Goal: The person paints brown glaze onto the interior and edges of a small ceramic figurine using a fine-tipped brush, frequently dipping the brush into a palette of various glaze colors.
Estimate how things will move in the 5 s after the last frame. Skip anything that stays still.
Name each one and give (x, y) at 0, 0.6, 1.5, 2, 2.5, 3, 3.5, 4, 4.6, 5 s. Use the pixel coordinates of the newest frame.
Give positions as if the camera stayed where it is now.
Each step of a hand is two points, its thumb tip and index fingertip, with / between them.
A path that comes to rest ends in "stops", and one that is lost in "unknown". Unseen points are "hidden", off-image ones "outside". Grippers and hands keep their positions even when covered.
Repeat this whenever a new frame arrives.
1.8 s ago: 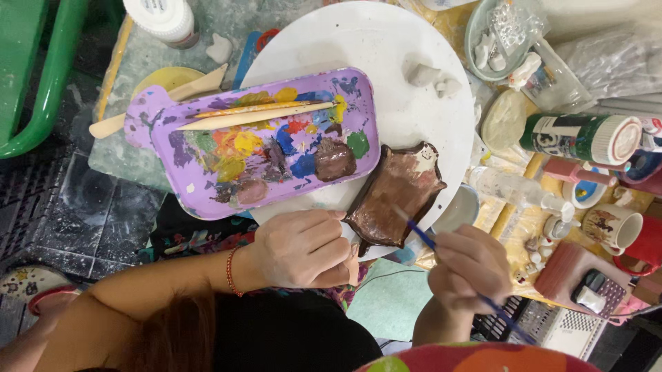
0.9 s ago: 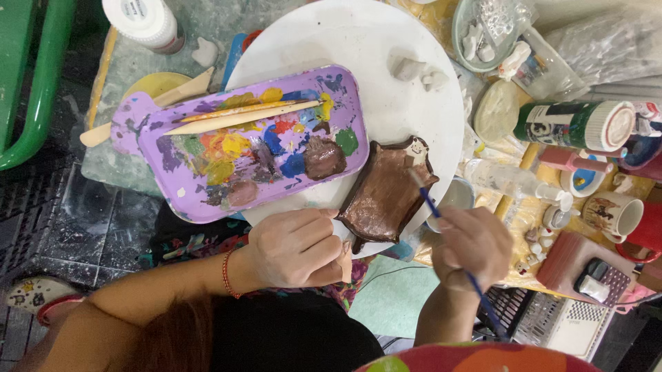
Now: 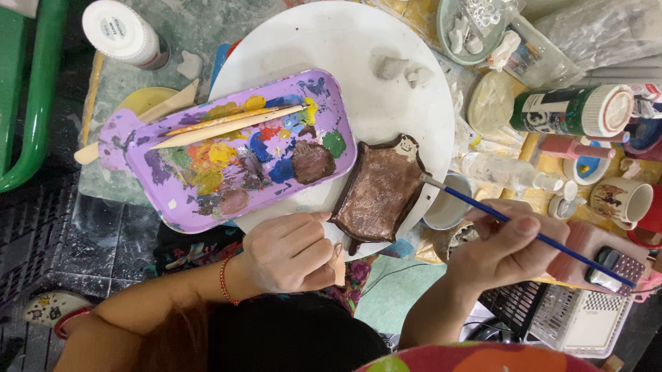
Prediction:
blue-handled paintbrush: (528, 230) (524, 237) (485, 221) (491, 213) (506, 214) (519, 236) (497, 244) (493, 248) (509, 223) (514, 226)
right hand: (530, 219)/(507, 213) (524, 230)/(509, 217) (488, 223)/(482, 205) (496, 217)/(484, 204) (508, 213)/(493, 203) (521, 235)/(512, 218) (495, 237)/(486, 219) (490, 243)/(485, 224) (518, 217)/(495, 207) (527, 221)/(504, 210)

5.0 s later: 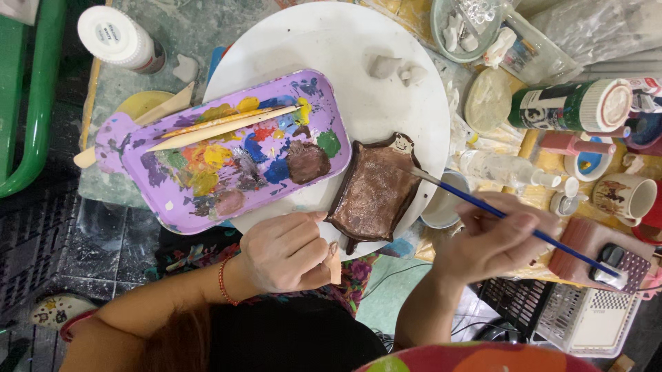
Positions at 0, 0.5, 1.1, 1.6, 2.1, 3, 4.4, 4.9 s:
blue-handled paintbrush: (516, 223) (478, 219) (461, 221) (466, 246) (466, 241) (493, 265) (416, 229) (415, 228)
right hand: (529, 218)/(506, 207) (493, 218)/(470, 211) (474, 220)/(451, 214) (477, 243)/(457, 230) (476, 238)/(456, 229) (503, 259)/(482, 252) (393, 218)/(397, 199) (378, 210)/(395, 193)

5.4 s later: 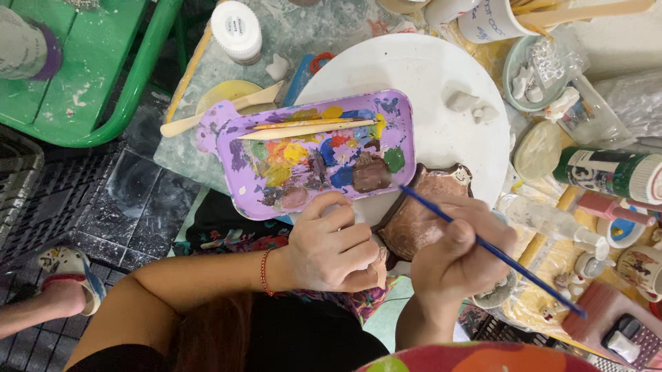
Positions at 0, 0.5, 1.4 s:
blue-handled paintbrush: (482, 243) (485, 242) (499, 288)
right hand: (454, 224)/(456, 210) (481, 239)/(472, 221) (519, 290)/(499, 273)

